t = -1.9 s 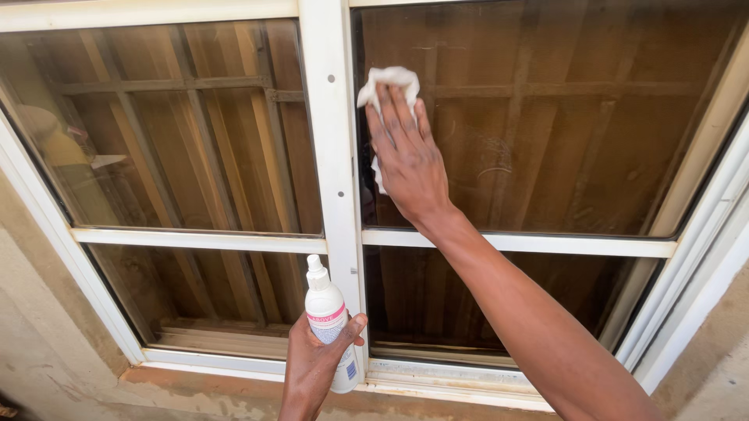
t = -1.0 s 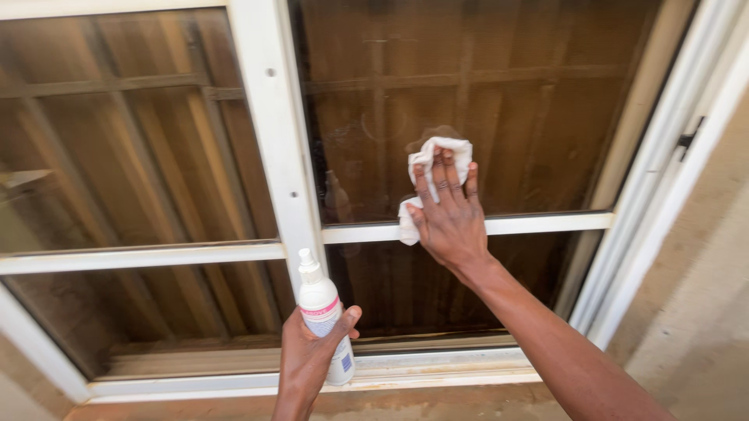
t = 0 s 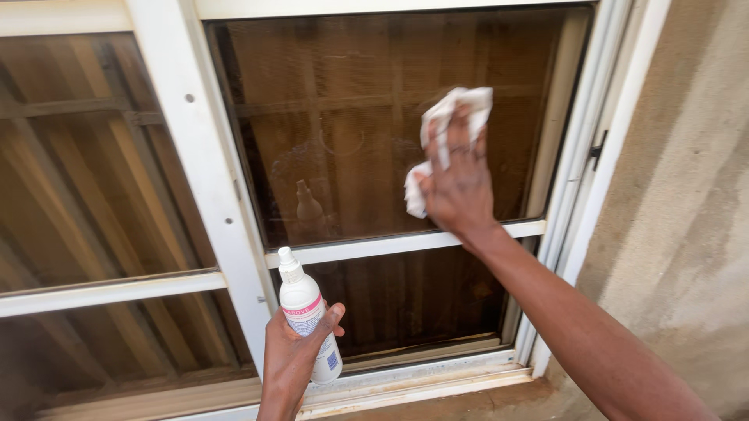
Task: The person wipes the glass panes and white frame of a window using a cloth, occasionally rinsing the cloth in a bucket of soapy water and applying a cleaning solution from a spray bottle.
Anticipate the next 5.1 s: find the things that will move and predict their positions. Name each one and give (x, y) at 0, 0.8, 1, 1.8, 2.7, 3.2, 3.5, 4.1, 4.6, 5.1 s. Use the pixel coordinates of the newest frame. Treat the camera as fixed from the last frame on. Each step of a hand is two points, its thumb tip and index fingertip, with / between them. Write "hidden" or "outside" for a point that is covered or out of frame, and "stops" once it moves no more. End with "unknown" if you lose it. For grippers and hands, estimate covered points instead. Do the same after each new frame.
white cloth: (451, 126) (237, 129) (249, 178) (508, 203) outside outside outside outside outside outside
white spray bottle with pink stripe: (307, 312) (214, 361) (220, 362) (286, 366) outside outside outside outside outside outside
left hand: (341, 307)/(328, 309) (254, 342)/(241, 348) (259, 344)/(247, 350) (321, 358)/(308, 359) outside outside outside outside outside outside
right hand: (415, 175)/(436, 122) (238, 185)/(224, 139) (259, 228)/(239, 191) (499, 213)/(512, 182) outside/(400, 411) outside outside outside/(423, 420) outside outside/(410, 401)

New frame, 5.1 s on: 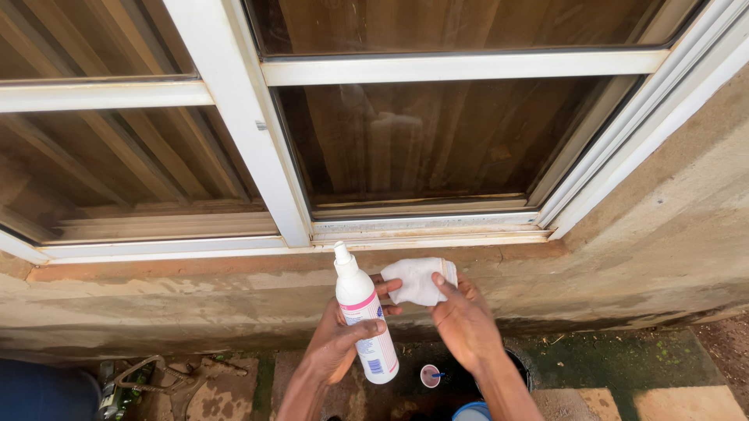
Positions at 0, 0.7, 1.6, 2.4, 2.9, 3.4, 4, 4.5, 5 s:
white cloth: (419, 281) (560, 135) (615, 72) (270, 70) (536, 86) (689, 74) (658, 85) (684, 60) (698, 53)
white spray bottle with pink stripe: (363, 312) (345, 243) (286, 241) (261, 243) (307, 231) (375, 238) (360, 248) (384, 241) (380, 208)
left hand: (384, 329)/(383, 281) (374, 254)/(372, 213) (317, 244)/(314, 217) (290, 240)/(283, 217) (337, 236)/(333, 212) (406, 245)/(402, 224) (386, 257)/(385, 237) (411, 251)/(410, 232) (415, 210)/(405, 195)
right hand: (432, 282)/(434, 259) (556, 139)/(563, 128) (606, 75)/(633, 46) (281, 100)/(262, 53) (535, 91)/(546, 66) (709, 67)/outside (671, 75)/(691, 61) (650, 70)/(702, 39) (687, 67)/(717, 35)

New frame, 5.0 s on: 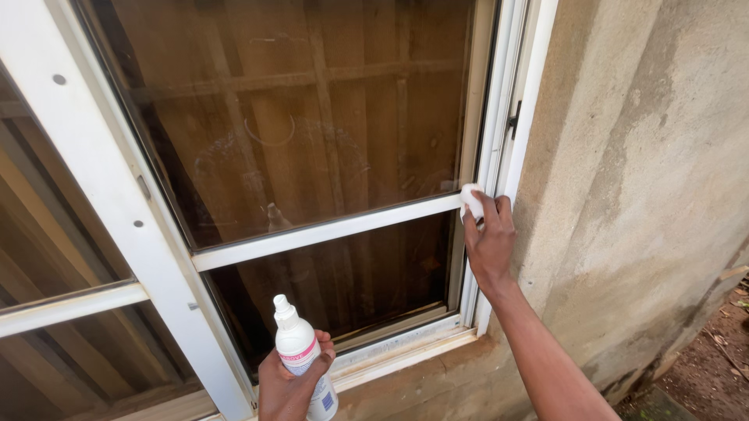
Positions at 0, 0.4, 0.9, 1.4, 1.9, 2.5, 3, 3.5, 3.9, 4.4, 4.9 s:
white cloth: (472, 199) (491, 91) (489, 140) (477, 155) (503, 44) (498, 72) outside outside (79, 6) (165, 185) (179, 240)
white spray bottle with pink stripe: (301, 354) (273, 299) (245, 278) (236, 265) (236, 256) (231, 250) (237, 249) (231, 250) (220, 261) (210, 286) (166, 352)
left hand: (331, 347)/(322, 336) (309, 288)/(285, 270) (284, 260)/(229, 242) (263, 254)/(237, 268) (262, 248)/(236, 256) (260, 239)/(230, 246) (266, 237)/(239, 239) (257, 237)/(236, 243) (246, 246)/(229, 259) (238, 273)/(219, 275) (199, 326)/(157, 295)
right hand: (470, 207)/(475, 189) (497, 107)/(496, 86) (489, 156)/(493, 135) (475, 165)/(481, 146) (510, 66)/(513, 42) (501, 86)/(508, 68) outside (288, 14)/outside (122, 36)/outside (191, 192)/(164, 178) (194, 256)/(173, 227)

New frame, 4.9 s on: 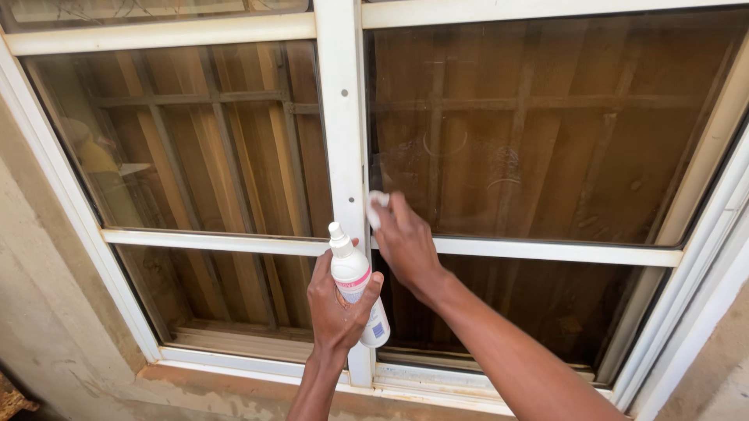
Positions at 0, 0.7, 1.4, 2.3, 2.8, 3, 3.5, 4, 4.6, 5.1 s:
white cloth: (376, 207) (499, 196) (498, 238) (461, 228) (664, 253) (658, 275) outside outside outside outside
white spray bottle with pink stripe: (356, 283) (393, 288) (416, 290) (393, 304) (437, 322) (460, 336) outside outside outside outside
left hand: (383, 273)/(357, 242) (420, 283)/(398, 266) (443, 285)/(414, 256) (419, 299)/(400, 266) (464, 316)/(450, 299) (488, 331)/(474, 315) outside outside outside outside
right hand: (382, 222)/(375, 196) (485, 217)/(482, 192) (497, 249)/(498, 228) (460, 252)/(455, 222) (662, 264)/(675, 242) (653, 281)/(665, 262) outside outside outside outside

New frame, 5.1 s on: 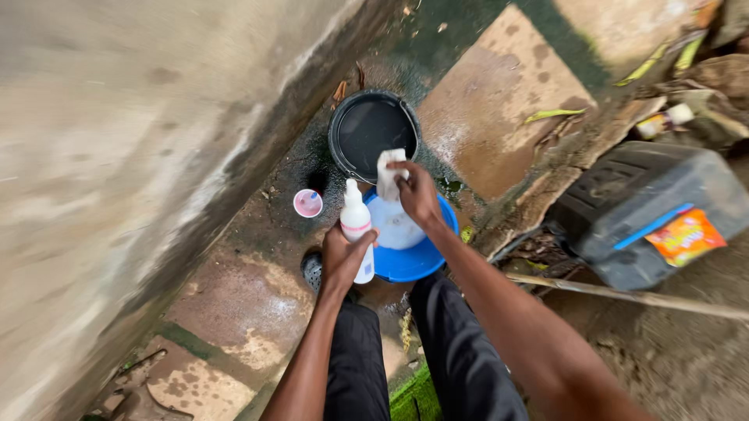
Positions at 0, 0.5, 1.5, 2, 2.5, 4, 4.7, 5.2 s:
white cloth: (391, 173) (382, 143) (367, 153) (391, 148) (390, 148) (399, 172) (391, 175) (411, 154)
white spray bottle with pink stripe: (357, 230) (360, 211) (356, 207) (344, 219) (321, 176) (342, 205) stops
left hand: (375, 233)/(371, 228) (379, 197)/(369, 192) (380, 195)/(371, 189) (368, 208)/(352, 193) (338, 176)/(320, 162) (390, 158)/(398, 168) (394, 163)/(405, 164) (411, 153)/(399, 148)
right hand: (399, 180)/(391, 168) (391, 171)/(371, 146) (376, 167)/(378, 151) (406, 152)/(406, 159) (403, 147)/(400, 150) (419, 140)/(400, 145) (385, 188)/(385, 190) (408, 151)/(399, 153)

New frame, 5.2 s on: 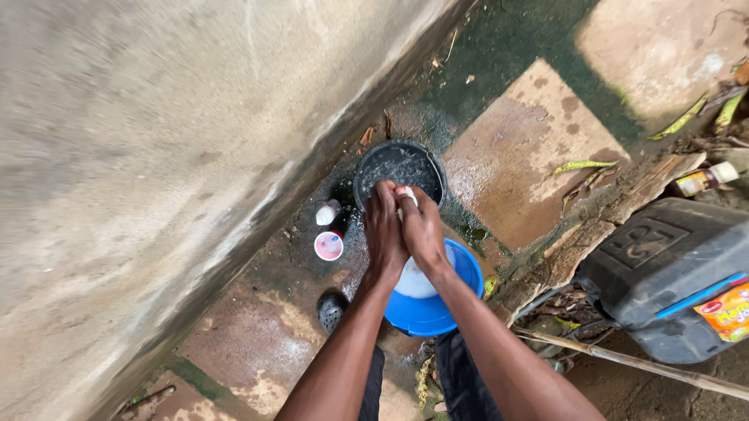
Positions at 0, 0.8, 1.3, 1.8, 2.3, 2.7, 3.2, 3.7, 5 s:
white cloth: (406, 196) (476, 242) hidden hidden hidden hidden hidden hidden hidden
left hand: (406, 196)/(392, 190) (464, 253)/(463, 216) unknown
right hand: (402, 194)/(394, 193) (504, 182)/(477, 218) outside/(589, 332) unknown

